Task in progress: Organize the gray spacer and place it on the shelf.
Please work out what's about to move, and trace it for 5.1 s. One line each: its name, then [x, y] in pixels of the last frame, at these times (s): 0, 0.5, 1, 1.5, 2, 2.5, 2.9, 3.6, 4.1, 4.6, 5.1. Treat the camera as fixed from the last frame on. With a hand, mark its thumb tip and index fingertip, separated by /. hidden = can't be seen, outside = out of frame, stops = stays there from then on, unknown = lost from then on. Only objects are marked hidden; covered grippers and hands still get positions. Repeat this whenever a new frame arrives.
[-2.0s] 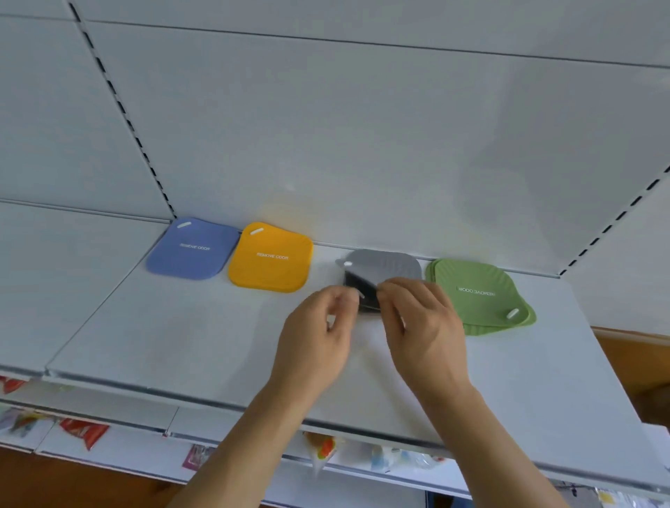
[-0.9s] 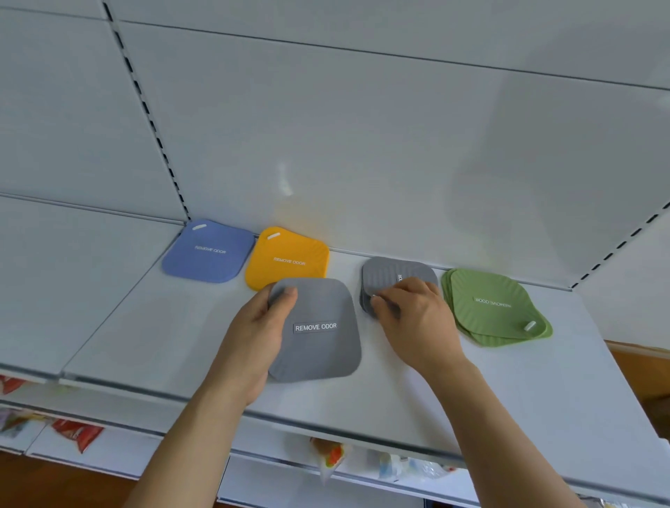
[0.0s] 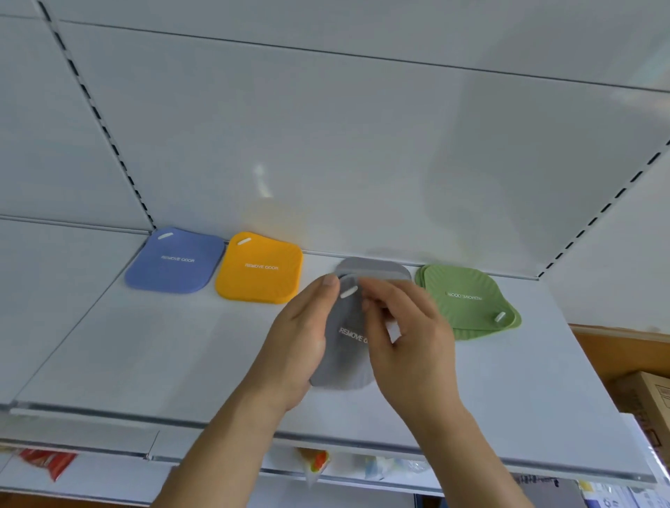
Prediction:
stack of gray silicone pads: [339, 333] [344, 325] [351, 334] [325, 322] [290, 326] [323, 307] [334, 333] [338, 340] [311, 326] [289, 321] [312, 305]
gray silicone pad: [351, 333] [353, 328] [353, 335] [323, 323] [287, 327] [323, 307] hidden hidden hidden hidden hidden
gray silicone pad: [374, 269] [374, 269] [374, 269] [374, 269] [363, 281] [338, 316] [337, 335] [331, 348] [300, 332] [277, 327] [299, 308]
gray silicone pad: hidden hidden hidden hidden hidden hidden [360, 272] [360, 272] [360, 272] [362, 281] [322, 318]
left hand: [331, 279]/[359, 276] [323, 278]/[345, 279] [333, 277]/[360, 285] [299, 280]/[320, 284] [260, 287]/[280, 288] [304, 267]/[327, 269] [326, 280]/[354, 278] [320, 288]/[351, 291] [284, 280]/[304, 287] [257, 276]/[280, 274] [277, 259]/[301, 254]
right hand: [373, 306]/[360, 286] [389, 300]/[382, 296] [379, 302]/[378, 296] [392, 292]/[388, 278] [368, 307]/[367, 319] [380, 294]/[371, 300] [351, 317]/[348, 279] [357, 301]/[351, 299] [380, 300]/[376, 291] [368, 298]/[369, 317] [397, 285]/[383, 292]

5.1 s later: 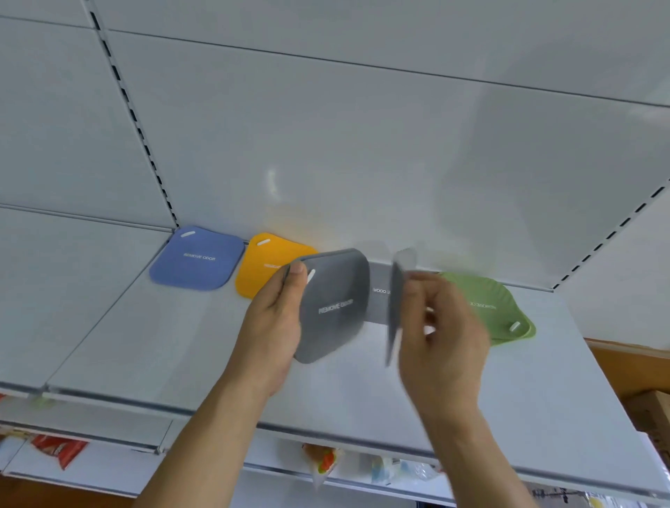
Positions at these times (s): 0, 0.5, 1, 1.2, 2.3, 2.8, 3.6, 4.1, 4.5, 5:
stack of gray silicone pads: [331, 306] [346, 318] [350, 329] [353, 336] [334, 327] [332, 326] [344, 328] [359, 327] [383, 315] [384, 320]
gray silicone pad: [395, 307] [369, 322] [372, 335] [373, 339] [341, 319] [336, 317] hidden hidden hidden hidden
gray silicone pad: [380, 292] [380, 292] [380, 292] [380, 292] [389, 291] [413, 277] [354, 331] [360, 330] [386, 323] [385, 328]
left hand: [300, 260]/[322, 257] [331, 279]/[357, 285] [326, 280]/[357, 285] [334, 276]/[356, 283] [317, 282]/[321, 270] [309, 284]/[322, 281] [327, 277]/[350, 284] [347, 283]/[356, 286] [378, 324]/[366, 281] [361, 321]/[364, 297]
right hand: [416, 290]/[402, 296] [353, 326]/[347, 313] [376, 304]/[378, 302] [369, 305]/[374, 300] [409, 327]/[417, 296] [444, 289]/[441, 268] [351, 303]/[347, 284] [367, 304]/[393, 264] [393, 330]/[401, 323] [394, 335]/[411, 319]

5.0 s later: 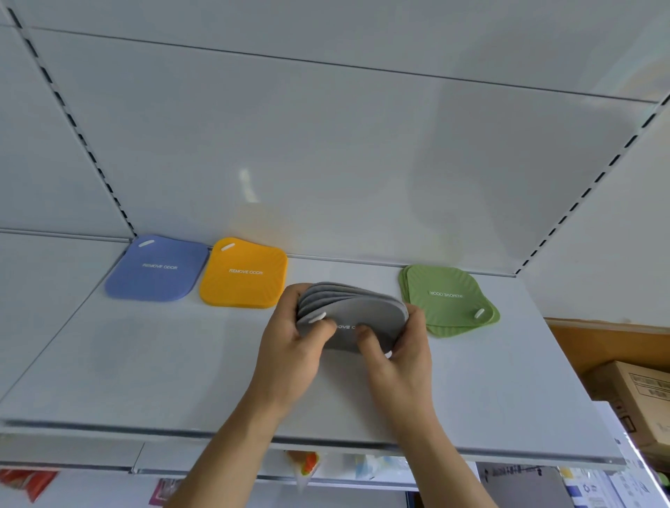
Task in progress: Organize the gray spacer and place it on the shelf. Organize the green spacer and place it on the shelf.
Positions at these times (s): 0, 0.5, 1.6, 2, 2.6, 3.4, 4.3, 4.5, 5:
stack of gray silicone pads: [352, 317] [348, 312] [349, 309] [342, 294] [334, 284] stops
gray silicone pad: [352, 326] [348, 319] [348, 315] [341, 297] [333, 284] stops
left hand: [329, 320]/[330, 296] [327, 312]/[321, 292] [317, 316]/[324, 295] [309, 295]/[309, 279] [303, 276]/[299, 253] [305, 278]/[302, 268] [316, 312]/[314, 298] [314, 314]/[313, 300] [357, 349]/[354, 336]
right hand: [363, 331]/[379, 315] [366, 334]/[371, 320] [368, 326]/[372, 309] [365, 313]/[367, 304] [365, 287]/[367, 260] [367, 288]/[366, 284] [355, 315]/[362, 302] [355, 316]/[363, 307] [378, 351]/[388, 334]

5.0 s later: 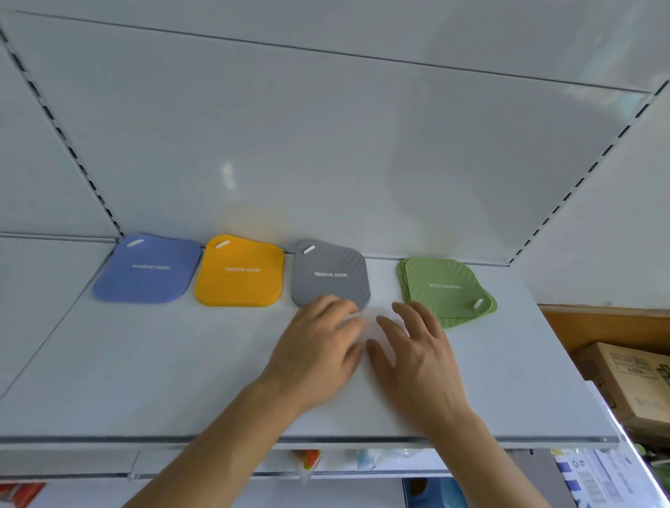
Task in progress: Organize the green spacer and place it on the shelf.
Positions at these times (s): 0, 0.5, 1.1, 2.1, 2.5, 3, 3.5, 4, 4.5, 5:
stack of green silicone pads: [445, 288] [445, 288] [451, 289] [455, 346] [425, 330] [408, 331] [409, 330] [418, 343] [430, 340] [437, 340]
green silicone pad: hidden hidden hidden [484, 288] [484, 288] [467, 287] [458, 330] [441, 349] [457, 353] [460, 345]
left hand: [359, 343]/[355, 330] [396, 367]/[388, 347] [415, 348]/[399, 333] [443, 326]/[451, 310] [400, 310]/[410, 304] [385, 308]/[394, 294] [396, 295]/[410, 276] [400, 299]/[418, 288] [396, 296]/[414, 287] [404, 295]/[421, 290]
right hand: [379, 344]/[387, 327] [463, 363]/[462, 359] [477, 320]/[471, 309] [466, 331]/[461, 307] [467, 332]/[467, 330] [504, 297]/[495, 293] [430, 321]/[421, 299] [430, 322]/[421, 285] [457, 299]/[449, 295] [451, 307]/[454, 306]

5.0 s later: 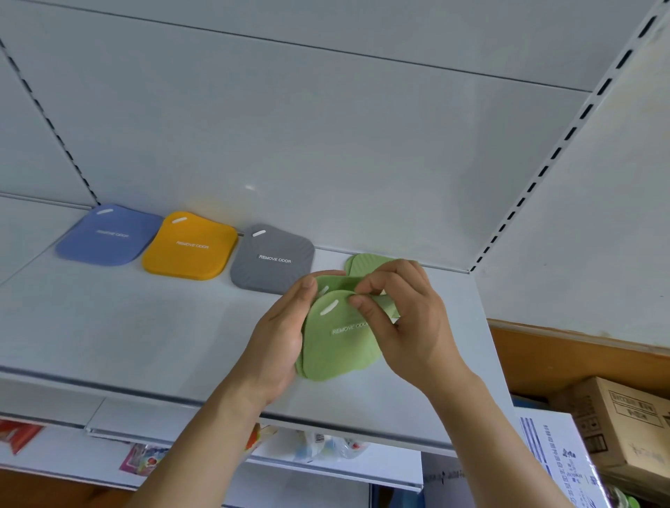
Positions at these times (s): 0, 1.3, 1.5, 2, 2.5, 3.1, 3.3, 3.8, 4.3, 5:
stack of green silicone pads: [337, 327] [324, 311] [336, 312] [326, 293] [336, 322] [343, 324] [339, 316] [328, 313] [321, 311] [322, 311]
green silicone pad: [345, 330] [325, 310] [337, 311] [324, 282] hidden hidden hidden hidden hidden hidden
green silicone pad: [366, 264] [401, 274] [383, 318] [342, 322] [342, 326] [347, 328] [339, 319] [328, 315] [323, 311] [322, 312]
green silicone pad: hidden [387, 281] [387, 281] [387, 281] [387, 281] [387, 281] [387, 281] [392, 281] [394, 317] [386, 304]
left hand: [312, 278]/[339, 279] [298, 269]/[317, 261] [313, 269]/[334, 261] [305, 260]/[336, 258] [314, 276]/[340, 275] [341, 285]/[356, 276] [324, 273]/[338, 268] [309, 273]/[323, 266] [298, 271]/[314, 265] [300, 268]/[314, 262]
right hand: [360, 297]/[363, 296] [427, 285]/[419, 280] [390, 286]/[367, 275] [362, 292]/[360, 281] [356, 281]/[343, 269] [363, 278]/[359, 266] [415, 283]/[413, 268] [413, 301]/[407, 306] [378, 353]/[372, 323] [420, 314]/[374, 297]

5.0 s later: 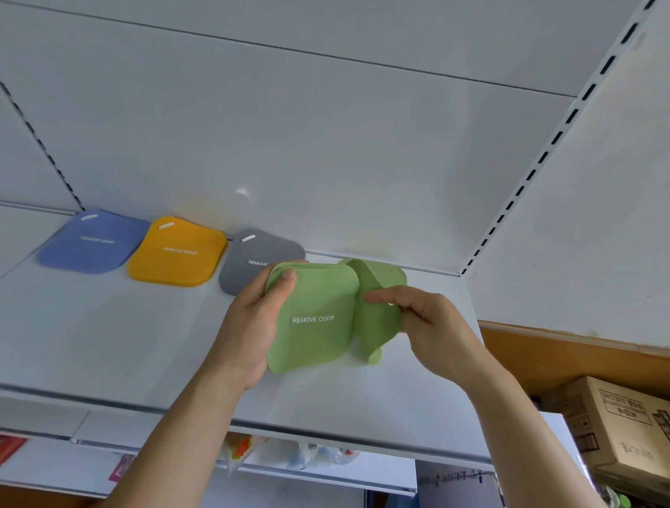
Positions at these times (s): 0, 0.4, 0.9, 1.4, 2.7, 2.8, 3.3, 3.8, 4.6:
stack of green silicone pads: [312, 317] [310, 307] [327, 326] [326, 327] [321, 316] [321, 315] [321, 309] [337, 326] [361, 310]
green silicone pad: [375, 312] [373, 315] [345, 331] [333, 327] [325, 316] [324, 316] [326, 309] hidden hidden
green silicone pad: [389, 275] [389, 275] hidden hidden [384, 290] [381, 293] [422, 295] [347, 330] [364, 315]
left hand: [289, 274]/[304, 267] [290, 264]/[306, 257] [312, 273]/[339, 275] [302, 270]/[341, 277] [298, 273]/[315, 268] [296, 273]/[312, 267] [294, 263]/[316, 260] [321, 266]/[349, 268] [351, 296]/[345, 282]
right hand: [411, 319]/[365, 302] [397, 288]/[393, 280] [352, 299]/[330, 278] [335, 292]/[335, 274] [388, 313]/[401, 280] [389, 313]/[391, 279] [433, 273]/[434, 257] [353, 292]/[344, 289] [377, 317]/[380, 312]

